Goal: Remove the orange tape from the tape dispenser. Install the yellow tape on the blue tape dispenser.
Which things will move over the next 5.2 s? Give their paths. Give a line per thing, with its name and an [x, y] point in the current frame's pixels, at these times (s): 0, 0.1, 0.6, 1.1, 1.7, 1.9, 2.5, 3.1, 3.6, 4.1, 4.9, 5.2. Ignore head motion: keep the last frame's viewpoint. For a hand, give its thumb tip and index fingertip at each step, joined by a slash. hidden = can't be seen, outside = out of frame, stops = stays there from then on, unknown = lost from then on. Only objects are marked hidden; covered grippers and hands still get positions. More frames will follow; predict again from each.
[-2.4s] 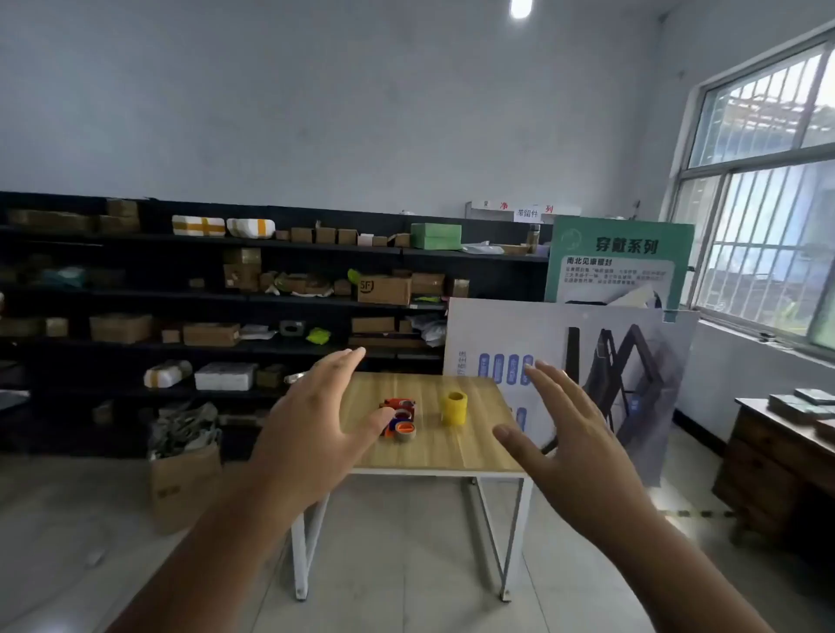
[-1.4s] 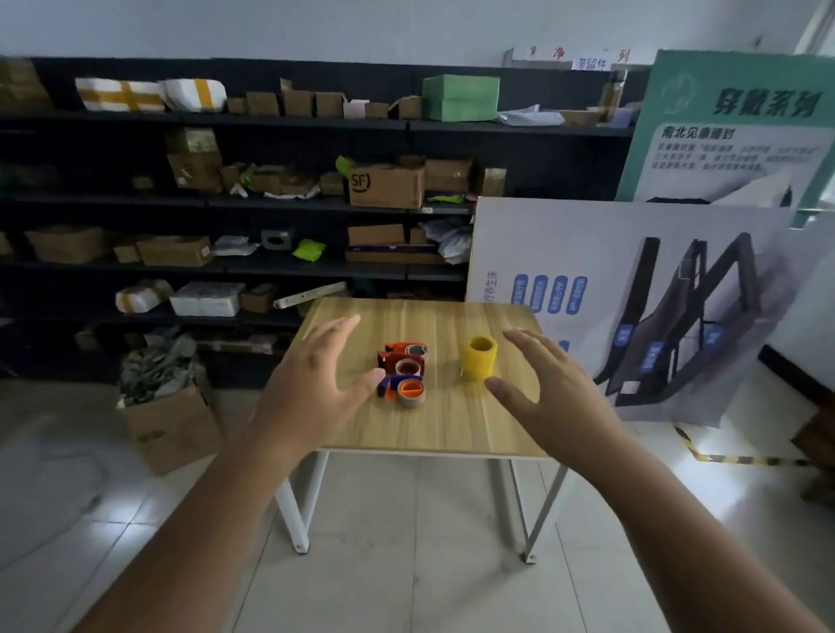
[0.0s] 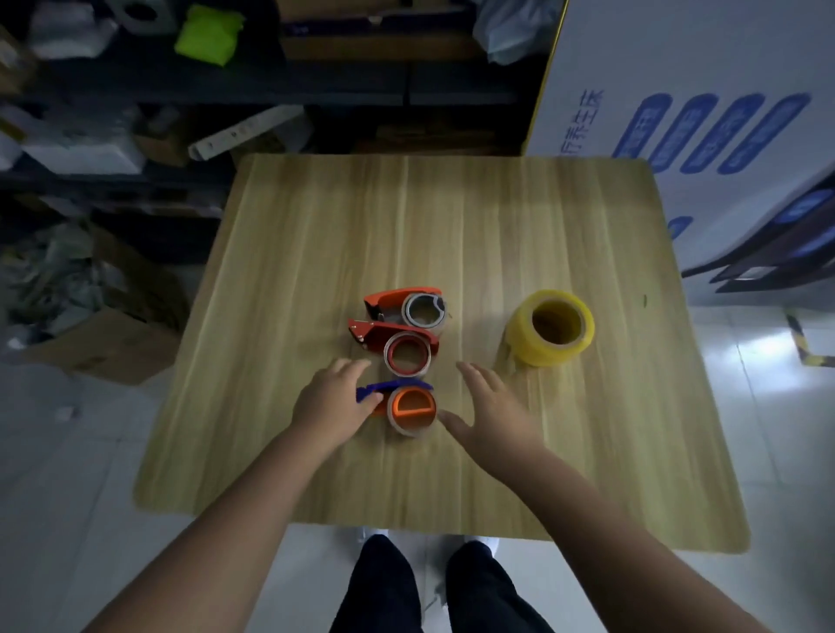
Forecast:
blue and orange tape dispenser: [394, 397] [394, 397] [398, 394] [396, 413] [399, 419] [406, 416] [415, 409] [411, 411] [413, 411] [419, 408] [413, 410] [411, 410]
used tape roll with orange-red lining: [412, 411] [412, 411] [414, 406] [419, 427] [426, 423] [452, 410] [612, 446] stops
yellow tape roll: [556, 324] [556, 324] [556, 324] [556, 324] [556, 324] [556, 324] [556, 324] [552, 321] [516, 341] [461, 399] [460, 416] [452, 416]
left hand: [380, 389]/[366, 355] [380, 392]/[372, 367] [385, 379]/[377, 383] [384, 399]/[372, 410] [391, 427]/[382, 405] [398, 427]/[394, 416] [406, 419]/[397, 400] [394, 427]/[377, 401] [396, 414]/[380, 382] [421, 411]/[425, 376] [393, 433]/[393, 429] [393, 451]/[392, 451]
right hand: [438, 408]/[461, 353] [417, 415]/[444, 365] [396, 417]/[439, 371] [400, 435]/[441, 395] [406, 440]/[440, 390] [436, 435]/[468, 379] [584, 454]/[647, 424] [552, 365]/[530, 292] [497, 383]/[516, 300] [448, 446]/[453, 365] [482, 450]/[435, 386] [479, 438]/[422, 389]

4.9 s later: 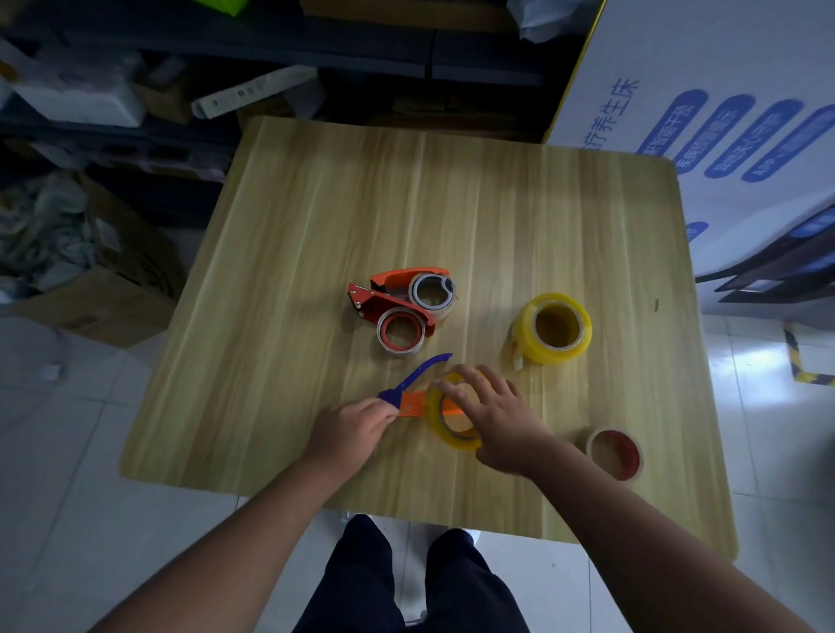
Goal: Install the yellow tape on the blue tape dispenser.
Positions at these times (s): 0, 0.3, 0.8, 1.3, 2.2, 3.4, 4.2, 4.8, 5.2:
yellow tape roll: [462, 410] [452, 408] [443, 419] [443, 418] [443, 415] [448, 412] [447, 410] [448, 404] [449, 404]
left hand: [392, 422]/[393, 418] [390, 440]/[390, 440] [378, 439]/[375, 441] [382, 424]/[372, 429] [385, 430]/[375, 423] [389, 422]/[379, 420] [387, 419]/[376, 414] [386, 413]/[376, 411] [382, 412]/[373, 409]
right hand: [482, 446]/[440, 377] [479, 433]/[425, 379] [452, 463]/[419, 396] [443, 458]/[421, 394] [439, 458]/[422, 391] [405, 426]/[410, 416] [404, 420]/[411, 411] [408, 411]/[408, 405] [409, 416]/[410, 404]

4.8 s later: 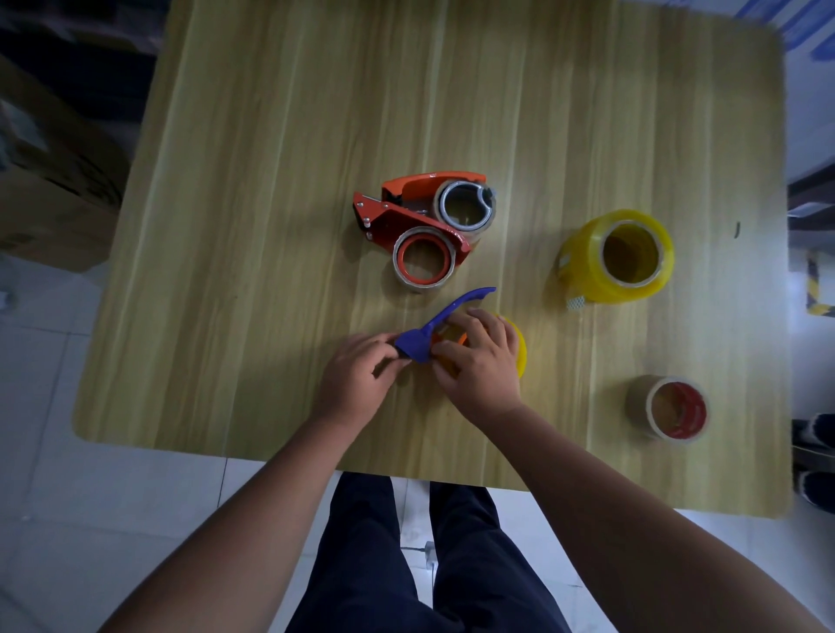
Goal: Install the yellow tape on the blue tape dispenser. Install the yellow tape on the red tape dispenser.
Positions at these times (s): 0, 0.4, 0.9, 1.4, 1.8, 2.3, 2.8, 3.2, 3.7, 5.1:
blue and orange tape dispenser: [429, 339] [432, 339] [445, 349] [454, 340] [464, 332] [475, 337] [625, 311] [786, 246] [726, 248] [729, 252]
red tape dispenser: [410, 232] [410, 232] [410, 232] [410, 232] [410, 232] [410, 232] [410, 232] [410, 232] [410, 232] [456, 318]
used tape roll with white and blue lining: [424, 258] [424, 258] [424, 258] [424, 258] [424, 258] [424, 258] [424, 258] [424, 258] [424, 258] [481, 348]
yellow tape roll: [484, 352] [486, 352] [486, 361] [488, 361] [494, 363] [508, 368] [646, 351] [792, 285] [733, 282] [740, 282]
left hand: [405, 363]/[393, 361] [400, 362]/[389, 358] [434, 377]/[414, 327] [423, 347]/[441, 319] [431, 340]/[437, 302] [447, 346]/[454, 309] [472, 365]/[468, 320] [459, 371]/[463, 327] [465, 370]/[468, 325] [448, 308]/[436, 302]
right hand: [434, 361]/[432, 353] [434, 366]/[435, 352] [491, 322]/[486, 273] [517, 335]/[502, 312] [489, 375]/[511, 310] [481, 408]/[505, 316] [612, 402]/[663, 295] [738, 328]/[819, 243] [699, 325]/[748, 239] [467, 388]/[493, 315]

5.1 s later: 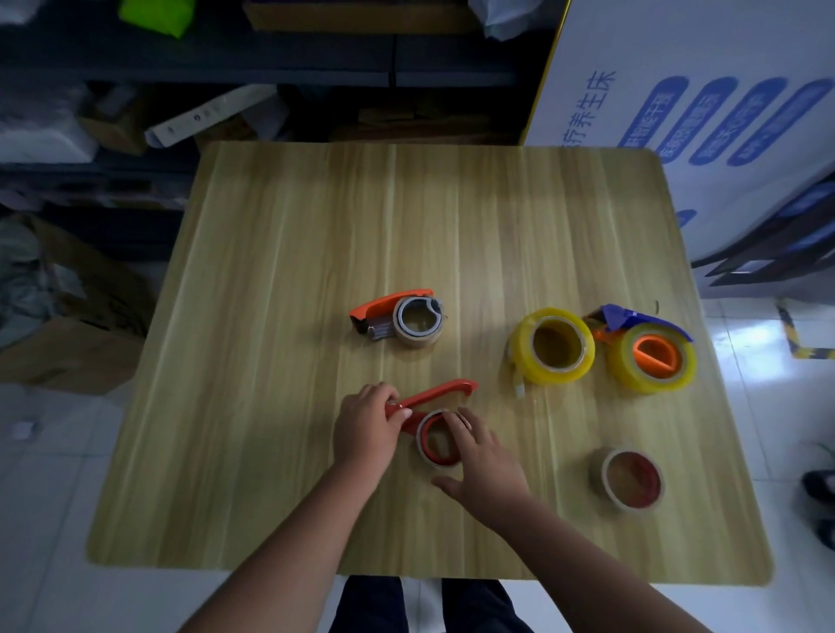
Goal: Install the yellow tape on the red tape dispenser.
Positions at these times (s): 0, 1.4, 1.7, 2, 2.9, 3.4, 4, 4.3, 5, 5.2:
used tape roll with white and blue lining: [442, 439] [590, 406] stops
yellow tape roll: [555, 346] [555, 346] [550, 345] [548, 347] [458, 433] [455, 440] stops
left hand: [408, 407]/[398, 402] [422, 414]/[403, 423] [410, 420]/[397, 420] [399, 428]/[393, 421] [402, 428]/[397, 425] [430, 474]/[406, 458] [394, 454]/[392, 452] [391, 463]/[393, 453] [386, 454]/[387, 454] [385, 450]/[384, 453]
right hand: [432, 477]/[448, 408] [572, 417]/[593, 337] [562, 391]/[529, 306] [549, 390]/[528, 305] [433, 472]/[462, 389] [421, 475]/[459, 396] [428, 488]/[427, 438] [414, 455]/[417, 445] stops

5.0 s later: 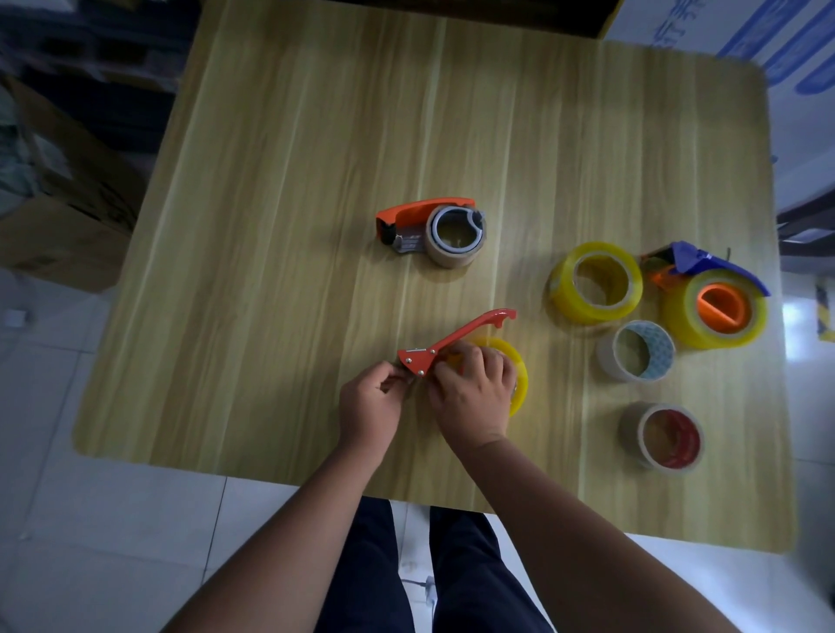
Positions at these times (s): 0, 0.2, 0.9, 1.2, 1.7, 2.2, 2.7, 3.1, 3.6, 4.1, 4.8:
red tape dispenser: [444, 350] [444, 348] [430, 354] [430, 353] [441, 352] [443, 364] [458, 355] [539, 338] [816, 379] [768, 402] [772, 410]
yellow tape roll: [487, 377] [486, 376] [487, 378] [483, 377] [474, 385] [469, 399] [480, 395] [562, 379] [805, 426] [748, 440] [750, 441]
left hand: [405, 378]/[406, 379] [404, 374]/[403, 377] [412, 371]/[406, 367] [408, 369]/[408, 361] [404, 364]/[402, 362] [394, 371]/[385, 374] [379, 376]/[373, 375] [407, 380]/[403, 382] [405, 393]/[402, 392] [405, 388]/[403, 389] [407, 357]/[402, 352]
right hand: [433, 380]/[442, 375] [432, 381]/[439, 372] [439, 360]/[444, 337] [433, 362]/[443, 329] [455, 408]/[466, 312] [485, 374]/[496, 321] [468, 439]/[469, 345] [548, 432]/[552, 350] [749, 460]/[808, 405] [697, 457]/[753, 420] [569, 309]/[587, 272]

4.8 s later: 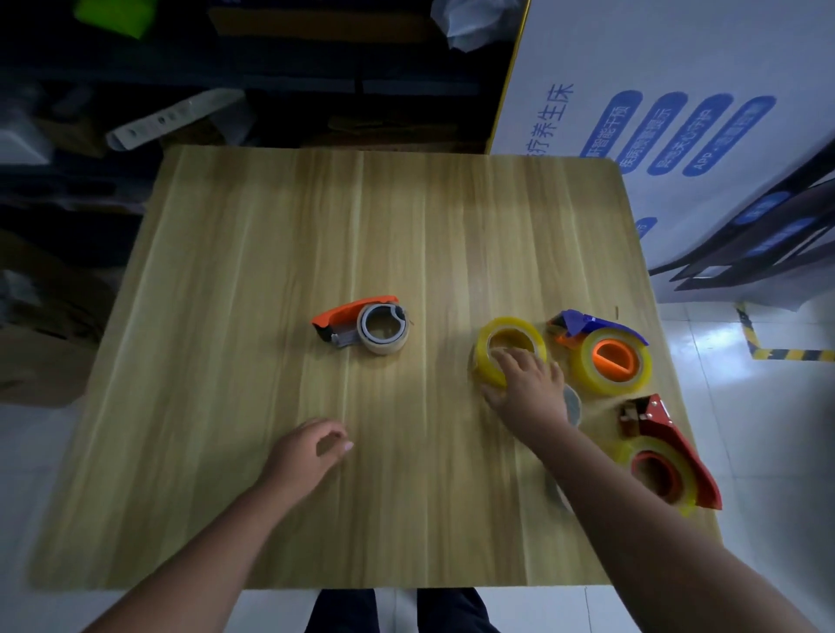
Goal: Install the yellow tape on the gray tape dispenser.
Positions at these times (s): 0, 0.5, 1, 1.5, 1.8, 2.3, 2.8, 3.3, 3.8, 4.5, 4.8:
gray tape dispenser with orange handle: [357, 321] [371, 333] [395, 410] [388, 419] [389, 420] [393, 422] stops
used pale brown tape roll: [382, 328] [395, 336] [416, 416] [424, 428] [424, 429] [426, 432] [522, 439] [522, 468] stops
yellow tape roll: [510, 350] [510, 350] [510, 350] [510, 350] [510, 350] [510, 350] [510, 350] [510, 350] [510, 350] [508, 340] [479, 348]
left hand: [349, 444]/[345, 440] [347, 328]/[347, 331] [375, 392]/[376, 390] [370, 412]/[360, 408] [372, 413]/[359, 406] [377, 414]/[362, 404] [379, 414]/[363, 404] [376, 415]/[361, 405] [373, 416]/[357, 408] [366, 431]/[354, 399] [383, 408]/[373, 375]
right hand: [482, 382]/[494, 347] [421, 377]/[437, 341] [397, 422]/[439, 381] [402, 446]/[447, 412] [400, 446]/[445, 413] [402, 457]/[441, 416] [492, 461]/[528, 414] [499, 499]/[525, 447] [500, 411]/[516, 376] [500, 365]/[501, 344] [462, 387]/[468, 366]

